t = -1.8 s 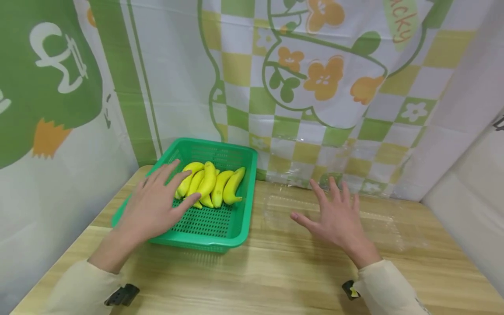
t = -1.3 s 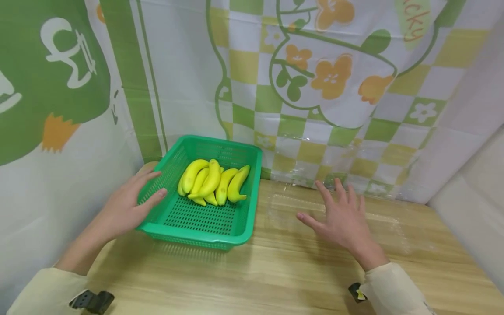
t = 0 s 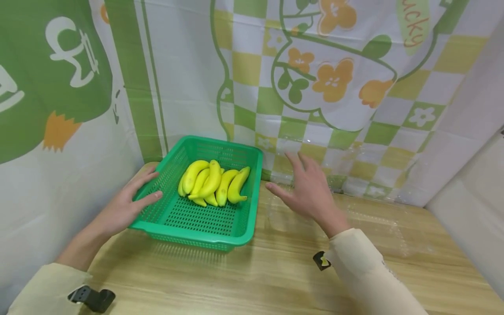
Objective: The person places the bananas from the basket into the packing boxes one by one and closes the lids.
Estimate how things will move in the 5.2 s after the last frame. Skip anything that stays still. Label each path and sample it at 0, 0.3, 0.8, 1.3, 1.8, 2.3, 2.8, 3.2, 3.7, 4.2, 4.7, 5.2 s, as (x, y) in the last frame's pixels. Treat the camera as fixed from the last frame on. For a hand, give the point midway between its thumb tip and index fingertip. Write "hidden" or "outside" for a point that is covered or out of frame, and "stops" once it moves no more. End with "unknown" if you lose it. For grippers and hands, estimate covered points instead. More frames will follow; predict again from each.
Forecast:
right hand: (270, 168) (257, 155) (233, 140) (220, 135) (212, 135) (211, 143) (205, 151) (208, 158) (212, 168) (208, 179) (204, 180) (208, 179)

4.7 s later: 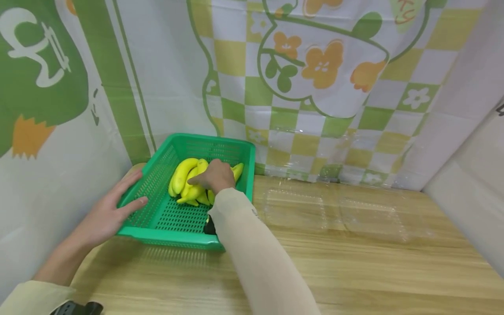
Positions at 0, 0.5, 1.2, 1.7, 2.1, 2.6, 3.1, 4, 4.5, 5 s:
yellow banana: (198, 184) (200, 178) (208, 152) (208, 147) (208, 146) (207, 147) (206, 147) (206, 146) (205, 146) (207, 141)
right hand: (194, 179) (199, 177) (202, 151) (201, 141) (200, 140) (198, 139) (197, 139) (195, 139) (193, 138) (196, 134)

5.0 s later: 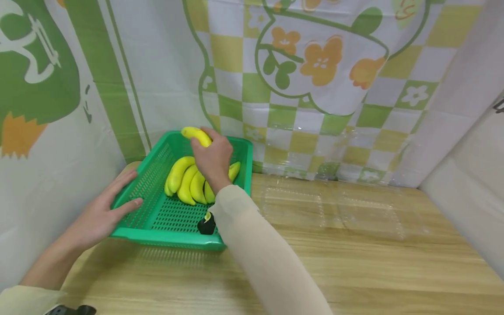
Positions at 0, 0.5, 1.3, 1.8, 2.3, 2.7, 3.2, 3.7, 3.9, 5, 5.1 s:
yellow banana: (204, 140) (210, 134) (235, 133) (255, 141) (279, 151) (293, 158) (303, 169) (304, 169) (303, 169) (299, 178) (299, 180)
right hand: (192, 132) (198, 127) (222, 128) (241, 136) (266, 146) (280, 154) (291, 164) (291, 165) (292, 165) (288, 175) (288, 175)

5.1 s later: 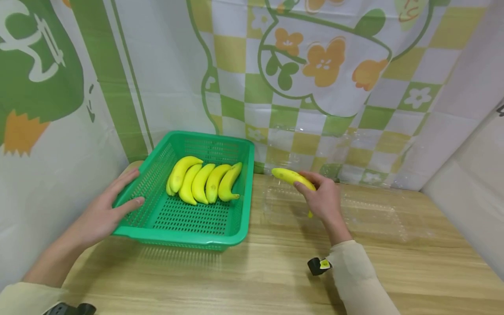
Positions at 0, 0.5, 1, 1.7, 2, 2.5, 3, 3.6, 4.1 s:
yellow banana: (301, 181) (299, 185) (296, 189) (295, 194) (295, 195) (295, 196) (294, 196) (293, 198) (289, 197)
right hand: (289, 176) (287, 180) (284, 184) (282, 188) (283, 189) (285, 190) (285, 190) (287, 187) (288, 183)

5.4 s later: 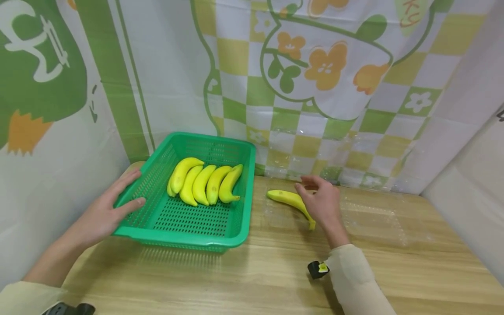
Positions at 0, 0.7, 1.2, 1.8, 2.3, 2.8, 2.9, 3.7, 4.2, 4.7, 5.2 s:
right hand: (290, 181) (287, 179) (281, 176) (259, 158) (238, 138) (217, 127) (214, 127) (197, 134) (200, 152) (204, 168) (205, 173)

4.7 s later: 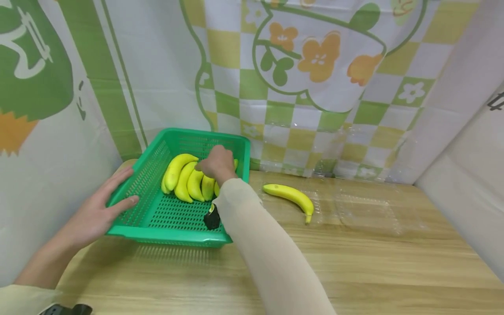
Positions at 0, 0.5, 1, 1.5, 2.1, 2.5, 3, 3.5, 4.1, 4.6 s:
yellow banana: (217, 188) (217, 188) (217, 188) (215, 187) (211, 188) (210, 187) (207, 183) (203, 178) (199, 150) (197, 148)
right hand: (198, 165) (200, 169) (200, 176) (208, 170) (209, 170) (210, 168) (208, 168) (205, 163) (203, 152) (202, 142)

